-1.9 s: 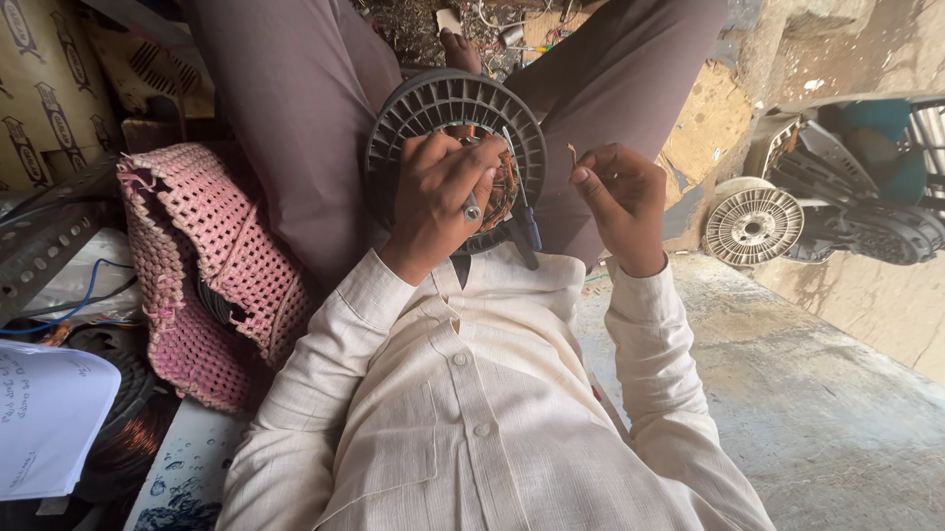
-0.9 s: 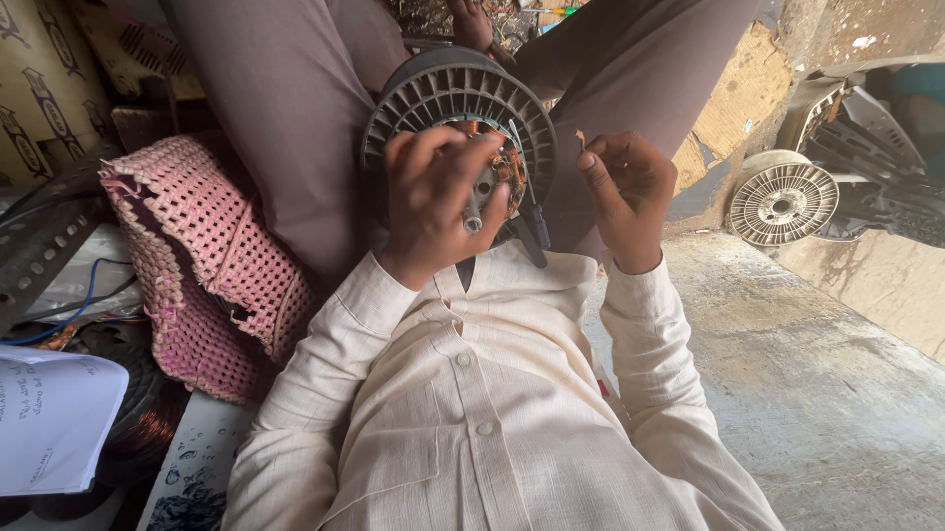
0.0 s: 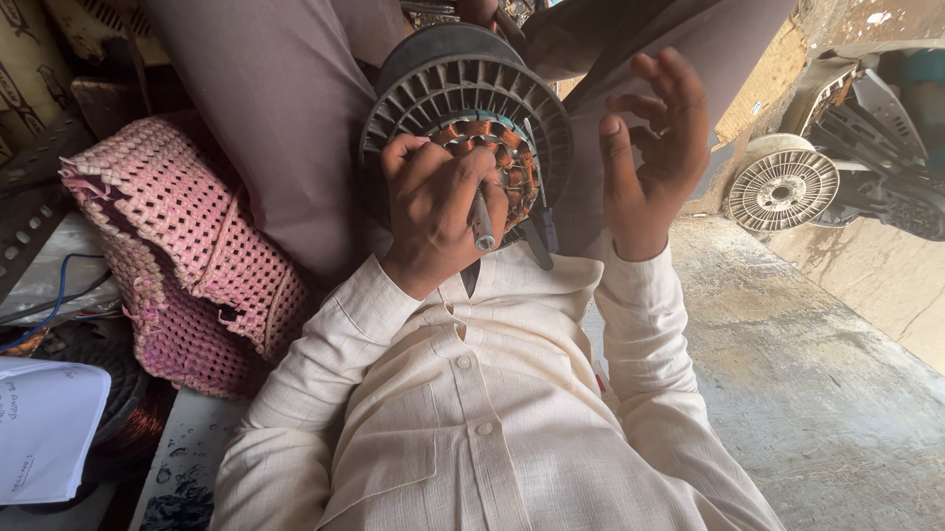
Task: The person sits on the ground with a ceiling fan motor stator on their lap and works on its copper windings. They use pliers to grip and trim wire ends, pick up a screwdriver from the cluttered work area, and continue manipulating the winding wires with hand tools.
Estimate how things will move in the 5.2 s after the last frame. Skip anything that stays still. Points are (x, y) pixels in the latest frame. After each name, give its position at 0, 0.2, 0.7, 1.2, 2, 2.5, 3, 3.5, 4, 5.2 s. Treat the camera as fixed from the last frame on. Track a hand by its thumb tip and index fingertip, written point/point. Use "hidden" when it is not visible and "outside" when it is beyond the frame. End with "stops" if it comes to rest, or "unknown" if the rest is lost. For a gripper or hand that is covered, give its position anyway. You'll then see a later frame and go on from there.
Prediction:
copper-wound fan stator: (478, 177) (476, 177) (477, 190) (472, 210) (477, 202) (476, 206) (480, 200) (480, 225) (479, 233) (477, 234)
blue-handled screwdriver: (543, 195) (543, 195) (543, 195) (543, 195) (548, 192) (576, 180) (615, 212) (608, 241) (602, 240) (596, 168)
left hand: (488, 173)/(495, 156) (489, 174)/(493, 165) (492, 197)/(487, 203) (460, 254)/(446, 216) (491, 256)/(478, 156) (485, 256)/(485, 163) (449, 257)/(514, 149) (496, 289)/(476, 269) (499, 298)/(498, 290) (497, 288)/(486, 273)
right hand: (607, 121)/(648, 77) (578, 142)/(588, 119) (539, 207)/(532, 186) (555, 217)/(556, 213) (540, 251)/(565, 236) (594, 245)/(589, 225) (632, 263)/(633, 249) (608, 306)/(602, 290) (608, 302)/(605, 290) (602, 261)/(610, 236)

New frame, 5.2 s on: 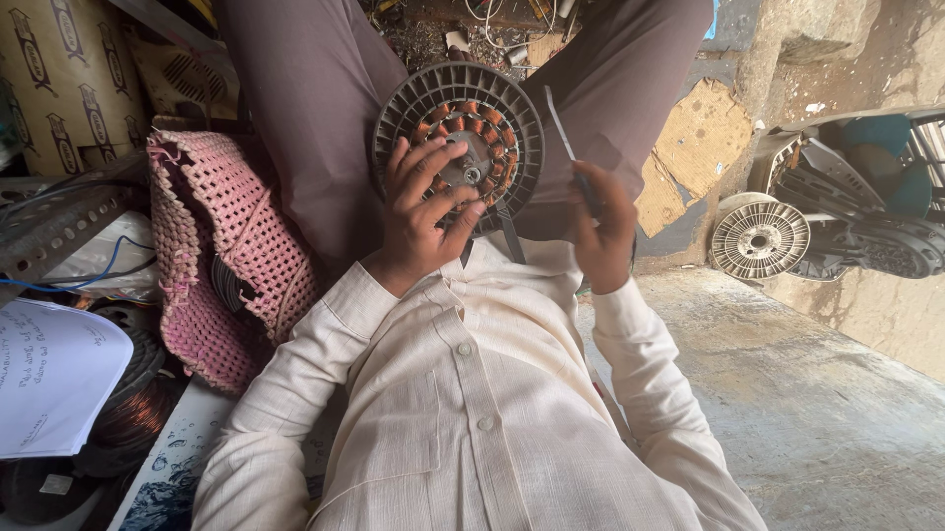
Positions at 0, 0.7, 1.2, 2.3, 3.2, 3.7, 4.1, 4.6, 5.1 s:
blue-handled screwdriver: (571, 155) (527, 164) (523, 151) (524, 163) (523, 163) (533, 165) (533, 44) outside outside
left hand: (484, 207)/(474, 197) (496, 203)/(497, 195) (467, 210)/(470, 200) (470, 205)/(462, 197) (478, 210)/(468, 207) (474, 203)/(445, 131) (449, 186)/(426, 118) (448, 172)/(432, 105) (444, 174)/(432, 108)
right hand: (575, 193)/(578, 168) (529, 204)/(529, 171) (502, 202)/(490, 185) (507, 208)/(502, 193) (510, 210)/(513, 199) (546, 194)/(551, 169) outside outside outside

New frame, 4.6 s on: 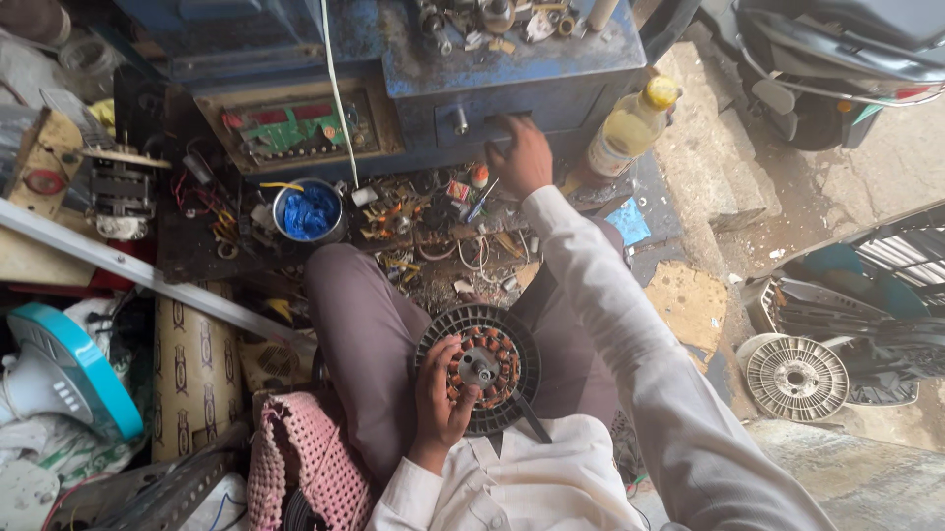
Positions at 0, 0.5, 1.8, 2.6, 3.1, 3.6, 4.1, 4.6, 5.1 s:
copper-wound fan stator: (480, 364) (481, 367) (509, 385) (494, 372) (477, 365) (468, 368) (462, 367) (463, 360) (470, 342)
black ribbed plastic spool: (475, 367) (475, 367) (512, 378) (502, 366) (483, 346) (475, 348) (475, 349) (469, 343) (462, 323)
blue metal cabinet door: (517, 114) (580, 166) (535, 211) (577, 190) hidden hidden hidden (625, 172) (625, 172)
left hand: (476, 384)/(457, 343) (474, 386)/(457, 345) (512, 399)/(497, 375) (498, 386)/(481, 363) (473, 380)/(462, 362) (456, 380)/(453, 367) (459, 380)/(449, 366) (449, 374)/(447, 354) (455, 339)/(455, 321)
right hand: (483, 141)/(491, 104) (577, 224)/(585, 207) (526, 244)/(557, 220) (587, 240)/(594, 233) (622, 258)/(623, 260) (619, 273)/(611, 275) (599, 266)/(588, 271) (482, 130)/(491, 91) (461, 28)/outside

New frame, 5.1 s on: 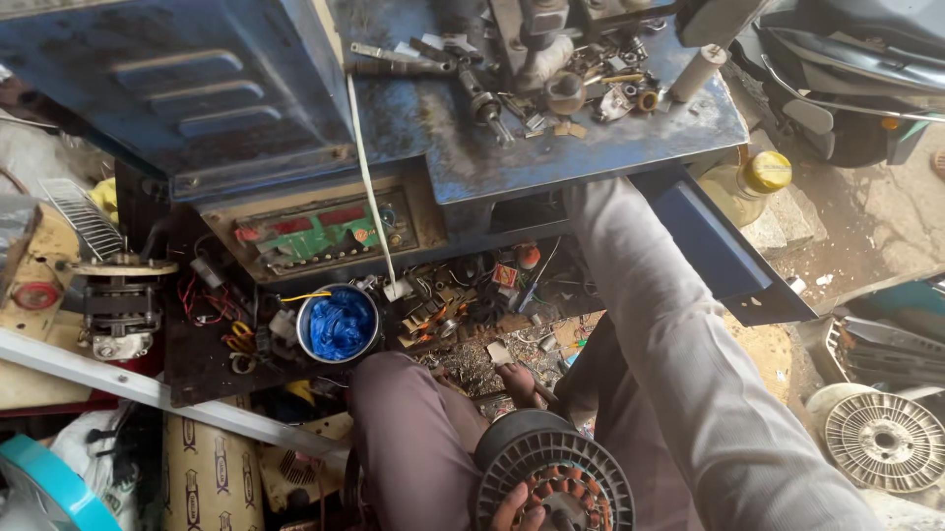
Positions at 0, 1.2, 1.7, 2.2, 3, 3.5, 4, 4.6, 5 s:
copper-wound fan stator: (564, 506) outside outside stops
black ribbed plastic spool: (549, 476) outside stops
yellow and red handled snips: hidden (636, 373) outside outside outside outside outside outside outside
left hand: (548, 511)/(539, 473) outside outside outside outside outside outside outside outside
right hand: (530, 97)/(545, 54) (662, 362)/(637, 338) outside outside outside outside outside outside outside

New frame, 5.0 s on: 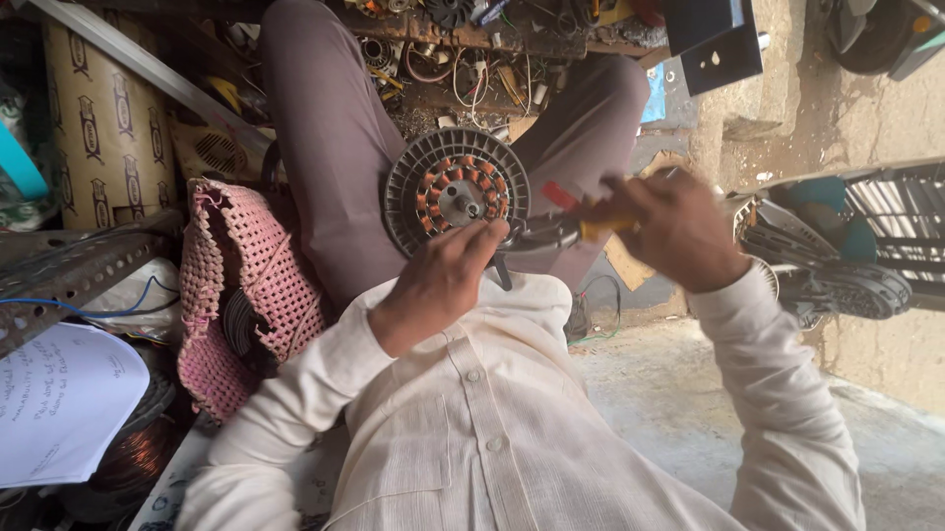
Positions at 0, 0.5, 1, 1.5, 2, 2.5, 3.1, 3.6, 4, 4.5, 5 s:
yellow and red handled snips: (576, 227) (526, 262) (501, 269) (520, 287) (536, 306) (529, 312) (537, 296) (552, 298) (519, 298) (466, 244) (380, 223)
left hand: (480, 253)/(503, 220) (429, 190)/(464, 168) (465, 211)/(522, 227) (509, 261)/(529, 259) (528, 296)/(534, 285) (558, 350)/(539, 308) (564, 318)/(545, 292) (549, 291)/(551, 281) (554, 329)/(544, 297) (423, 188)/(471, 208) (317, 170)/(369, 180)
right hand: (609, 222)/(600, 196) (542, 296)/(520, 271) (541, 308)/(511, 281) (546, 296)/(552, 275) (553, 304)/(555, 295) (569, 327)/(566, 329) (577, 306)/(564, 318) (571, 297)/(566, 283) (565, 308)/(556, 320) (520, 262)/(536, 218) (511, 254)/(522, 238)

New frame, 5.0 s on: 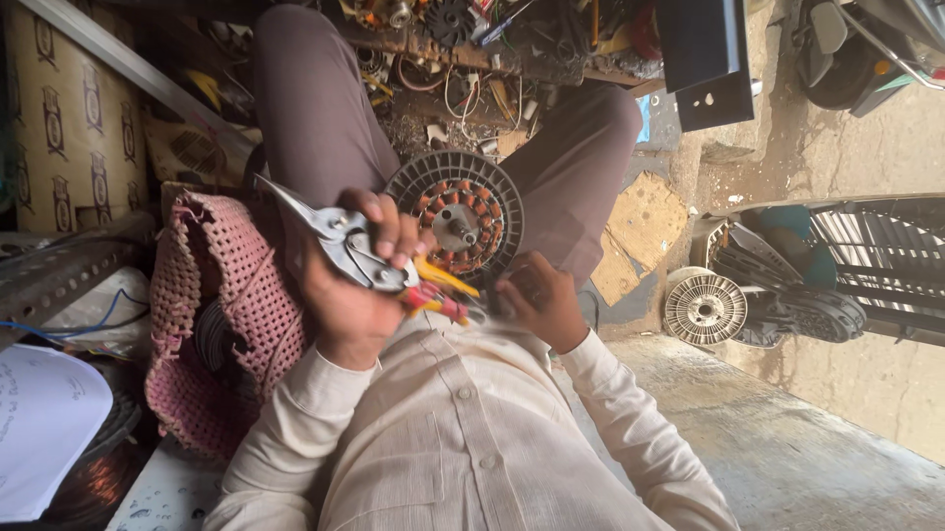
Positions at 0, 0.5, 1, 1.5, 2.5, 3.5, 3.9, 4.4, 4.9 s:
yellow and red handled snips: (376, 265) (367, 259) (448, 269) (389, 248) (244, 233) (544, 281) (537, 288) (523, 289) (498, 317)
flat dark metal strip: hidden hidden (503, 287) (592, 211) hidden hidden hidden hidden hidden
left hand: (313, 209)/(368, 222) (272, 210)/(363, 222) (437, 189)/(477, 204) (325, 174)/(408, 198) (170, 192)/(242, 169) (522, 261)/(529, 245) (513, 261)/(520, 242) (464, 228)/(528, 230) (487, 288)/(523, 287)
right hand: (500, 285)/(512, 269) (487, 305)/(506, 285) (505, 300)/(521, 284) (601, 224)/(608, 220) (258, 56)/(236, 25) (530, 332)/(525, 288) (537, 330)/(527, 303) (537, 330)/(524, 315) (561, 307)/(555, 282)

